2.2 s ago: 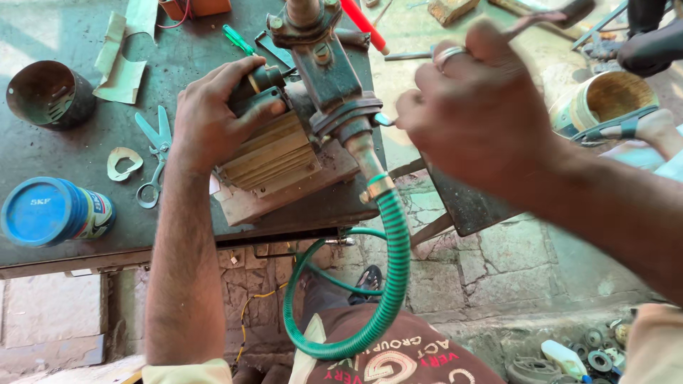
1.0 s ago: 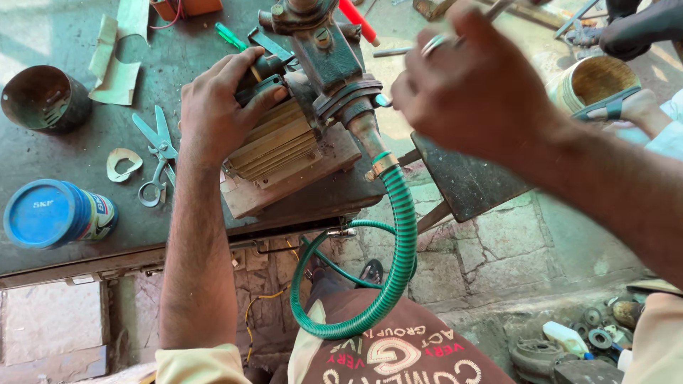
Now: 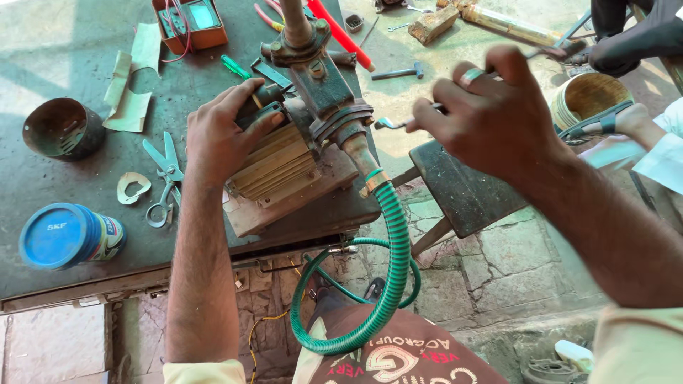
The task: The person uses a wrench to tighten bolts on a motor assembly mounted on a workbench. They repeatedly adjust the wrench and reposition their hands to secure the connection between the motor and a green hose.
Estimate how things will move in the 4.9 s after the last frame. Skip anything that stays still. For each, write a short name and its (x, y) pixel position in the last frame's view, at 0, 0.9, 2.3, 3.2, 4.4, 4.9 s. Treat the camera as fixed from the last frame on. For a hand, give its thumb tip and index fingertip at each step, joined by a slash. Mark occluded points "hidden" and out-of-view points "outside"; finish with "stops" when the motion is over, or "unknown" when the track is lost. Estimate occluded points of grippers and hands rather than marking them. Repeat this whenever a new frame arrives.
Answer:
metal offset ring wrench: (475, 91) (424, 117) (438, 98) (456, 83) (361, 163) (363, 161)
left hand: (281, 117)/(260, 80) (287, 124)/(260, 79) (291, 119)/(259, 87) (289, 113)/(259, 94) (295, 115)/(288, 71) (293, 113)/(287, 72)
right hand: (415, 119)/(440, 118) (395, 111)/(408, 112) (414, 102)/(431, 104) (398, 114)/(437, 105) (374, 161)/(359, 176) (370, 164)/(354, 174)

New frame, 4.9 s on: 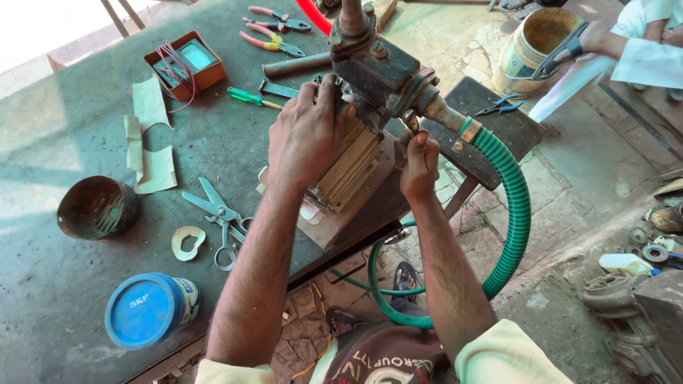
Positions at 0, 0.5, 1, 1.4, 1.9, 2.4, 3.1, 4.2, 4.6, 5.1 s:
metal offset ring wrench: (412, 137) (406, 138) (419, 161) (418, 134) (417, 138) (414, 137) (417, 137) (417, 142) (418, 137) (416, 135)
right hand: (425, 134)/(403, 153) (420, 135)/(400, 162) (438, 147)/(408, 171) (427, 129)/(414, 149) (428, 131)/(409, 152) (420, 139)/(413, 159) (420, 138)/(420, 158) (427, 149)/(417, 177) (421, 137)/(419, 156) (422, 137)/(421, 161)

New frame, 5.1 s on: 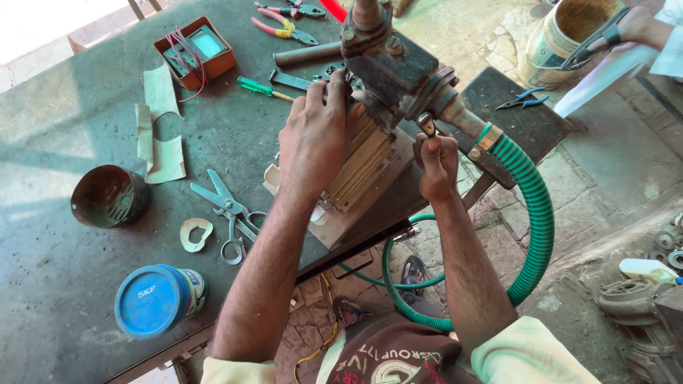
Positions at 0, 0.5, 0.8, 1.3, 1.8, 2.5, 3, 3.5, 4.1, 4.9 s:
metal offset ring wrench: (429, 139) (431, 139) (425, 144) outside (567, 67) (537, 20) (530, 40) (541, 47) (542, 50) (542, 53)
left hand: (358, 108)/(338, 69) (361, 106)/(337, 72) (358, 105)/(336, 69) (351, 103)/(332, 65) (352, 109)/(298, 80) (352, 116)/(309, 100) (347, 119)/(302, 108) (346, 127)/(292, 117) (354, 124)/(300, 116) (347, 122)/(297, 116)
right hand: (435, 143)/(434, 166) (440, 141)/(425, 165) (444, 153)/(425, 179) outside/(657, 271) (497, 101)/(520, 92) (470, 83)/(500, 76) (475, 84)/(499, 72) (473, 85)/(512, 72) (478, 83)/(501, 69) (481, 101)/(517, 86)

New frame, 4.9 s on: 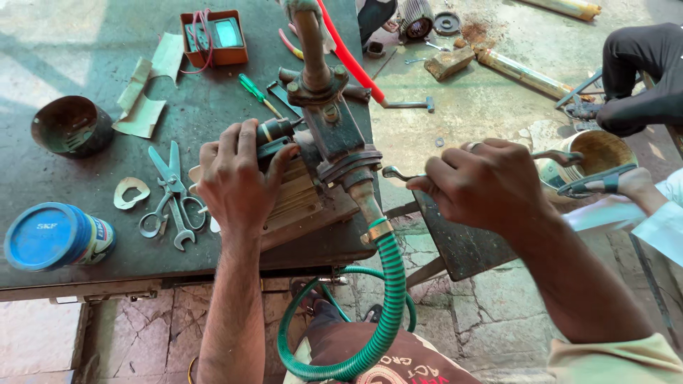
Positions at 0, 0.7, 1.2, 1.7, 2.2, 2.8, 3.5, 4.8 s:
metal offset ring wrench: (480, 169) (460, 159) (458, 167) (457, 162) (455, 166) (454, 164) (459, 209) (376, 173)
green ribbed hose: (379, 343) (379, 343) (379, 343) (379, 343) (379, 343) (379, 343) (379, 343) (368, 334)
left hand: (295, 148)/(251, 123) (295, 148)/(251, 123) (293, 151)/(252, 124) (295, 152)/(253, 124) (302, 155)/(252, 128) (297, 151)/(256, 129) (294, 176)/(260, 151) (317, 344)/(329, 333)
right hand: (413, 185)/(451, 187) (399, 175)/(430, 175) (402, 187)/(422, 177) (421, 180)/(455, 166) (409, 183)/(456, 164) (414, 168)/(465, 173) (443, 213)/(467, 223) (378, 185)/(374, 165)

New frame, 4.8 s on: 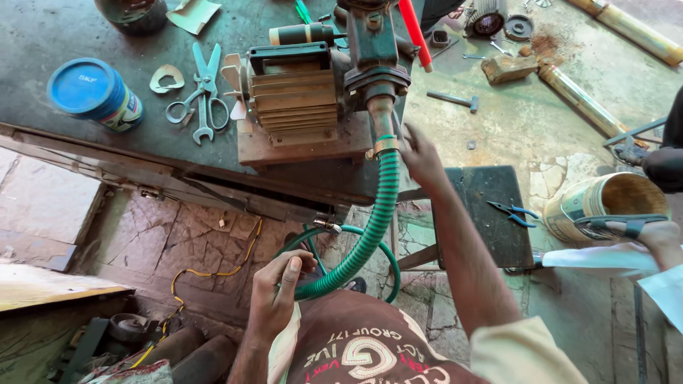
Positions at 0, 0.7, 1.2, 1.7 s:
metal offset ring wrench: (403, 139) hidden hidden (360, 226)
green ribbed hose: (347, 269) (358, 277) (342, 297) (361, 277)
left hand: (298, 260)/(311, 258) (271, 308)/(279, 272) (238, 331)/(229, 316) (213, 253)/(212, 233)
right hand: (401, 150)/(403, 131) (408, 241)/(405, 239) (369, 256)/(369, 253) (353, 239)/(347, 243)

